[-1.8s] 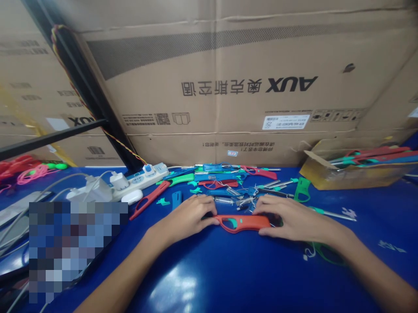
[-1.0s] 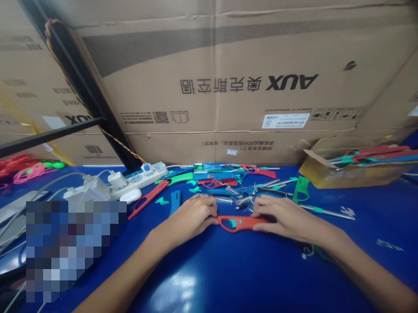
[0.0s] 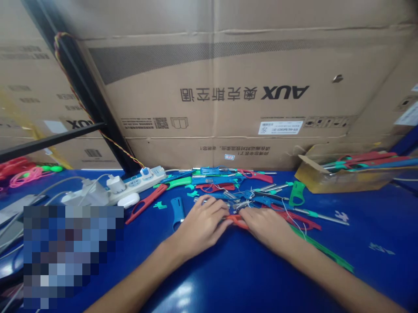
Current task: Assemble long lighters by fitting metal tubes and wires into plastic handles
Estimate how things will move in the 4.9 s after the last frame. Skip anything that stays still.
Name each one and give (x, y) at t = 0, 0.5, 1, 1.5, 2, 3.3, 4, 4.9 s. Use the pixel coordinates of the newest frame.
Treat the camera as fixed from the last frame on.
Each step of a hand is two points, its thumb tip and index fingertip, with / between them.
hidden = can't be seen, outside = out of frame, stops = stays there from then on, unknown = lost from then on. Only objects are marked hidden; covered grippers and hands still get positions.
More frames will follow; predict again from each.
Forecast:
red long lighter with metal tube: (236, 221) (244, 217) (247, 224) (245, 212) (229, 210) (216, 234) (216, 241) (217, 243)
left hand: (232, 222)/(231, 218) (227, 216)/(227, 210) (233, 223)/(231, 219) (229, 213)/(231, 205) (231, 217)/(232, 203) (234, 244)/(237, 229) (237, 259)/(232, 238) (237, 258)/(234, 240)
right hand: (240, 218)/(246, 222) (245, 218)/(248, 216) (241, 223)/(247, 226) (244, 219)/(244, 209) (247, 213)/(239, 206) (274, 239)/(277, 236) (265, 203)/(267, 207) (348, 214)/(357, 222)

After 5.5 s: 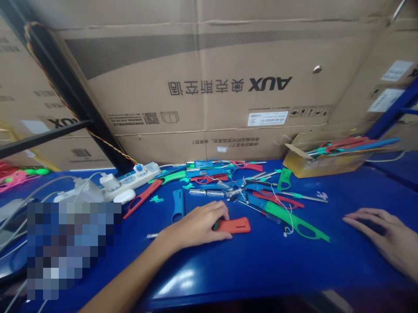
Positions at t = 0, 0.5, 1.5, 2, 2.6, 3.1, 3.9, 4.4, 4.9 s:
red long lighter with metal tube: (213, 227) (213, 227) (212, 244) (211, 246) stops
left hand: (231, 239)/(228, 224) (232, 238)/(228, 224) (238, 250)/(232, 236) (237, 249)/(232, 239) (238, 251)/(232, 238) (236, 251)/(231, 240) (238, 255)/(233, 240) stops
right hand: (352, 223)/(344, 219) (348, 219)/(344, 216) (343, 209)/(343, 215) (343, 214)/(342, 213) (333, 208)/(338, 213) unknown

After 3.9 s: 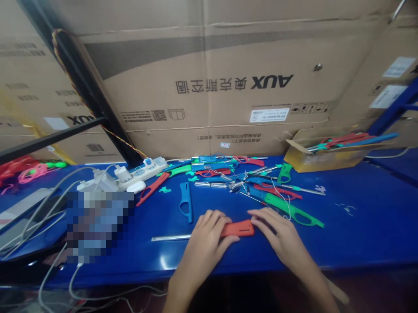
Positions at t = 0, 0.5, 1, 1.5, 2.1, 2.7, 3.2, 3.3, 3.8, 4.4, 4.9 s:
screwdriver with dark purple handle: (265, 205) (265, 205) (265, 205) (265, 205) (265, 205) (265, 205) (265, 205) (265, 204) (271, 213) (283, 222) (287, 226)
left hand: (238, 237)/(234, 225) (238, 237)/(234, 224) (237, 237)/(234, 224) (238, 237)/(233, 224) (237, 237)/(234, 224) (235, 234)/(232, 222) (234, 234)/(231, 222) (234, 234)/(232, 222) (237, 239)/(236, 226) (248, 240)/(255, 227) (247, 239)/(255, 228)
right hand: (254, 218)/(247, 216) (256, 221)/(248, 225) (254, 223)/(249, 229) (253, 223)/(251, 228) (254, 223)/(249, 229) (253, 222)/(249, 221) (267, 209)/(264, 200) (267, 209)/(265, 200) (262, 211)/(260, 208) (279, 219)/(277, 210) (281, 224)/(280, 215)

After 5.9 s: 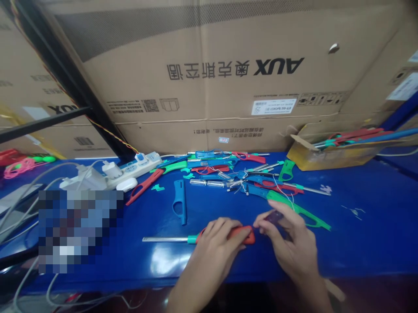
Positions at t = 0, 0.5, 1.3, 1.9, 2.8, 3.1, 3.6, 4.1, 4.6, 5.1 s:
right hand: (262, 219)/(264, 201) (268, 219)/(267, 202) (268, 222)/(263, 203) (267, 223)/(265, 207) (268, 226)/(268, 214) (271, 229)/(265, 214) (271, 228)/(267, 211) (272, 227)/(271, 210) (272, 228)/(269, 212) (272, 228)/(266, 216)

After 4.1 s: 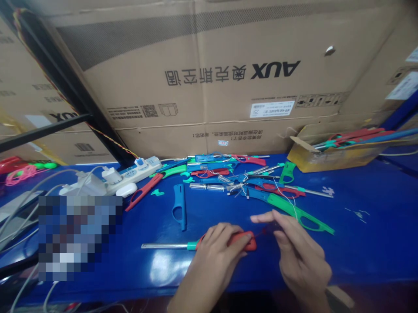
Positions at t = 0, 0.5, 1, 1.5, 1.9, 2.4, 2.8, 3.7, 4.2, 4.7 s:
right hand: (273, 233)/(271, 215) (273, 233)/(269, 217) (273, 234)/(267, 221) (271, 234)/(264, 221) (271, 237)/(265, 219) (263, 236)/(266, 223) (271, 235)/(262, 221) (266, 238)/(266, 225) (267, 236)/(260, 222) (267, 235)/(262, 216)

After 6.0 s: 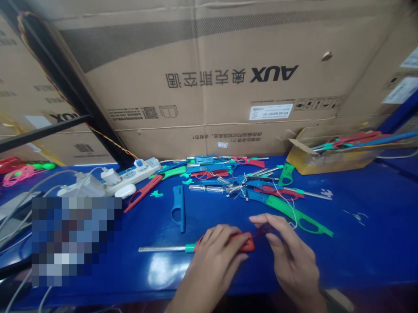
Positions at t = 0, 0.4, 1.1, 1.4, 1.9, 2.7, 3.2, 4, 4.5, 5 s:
screwdriver with dark purple handle: (264, 230) (264, 235) (267, 236) (266, 235) (266, 233) (267, 233) (269, 230) (271, 234) stops
right hand: (267, 236)/(263, 220) (264, 240)/(262, 227) (263, 239)/(268, 225) (265, 238)/(268, 220) (264, 237)/(262, 219) (268, 235)/(264, 220) (274, 234)/(266, 217) (268, 235)/(261, 223) (267, 236)/(258, 228) (267, 236)/(259, 229)

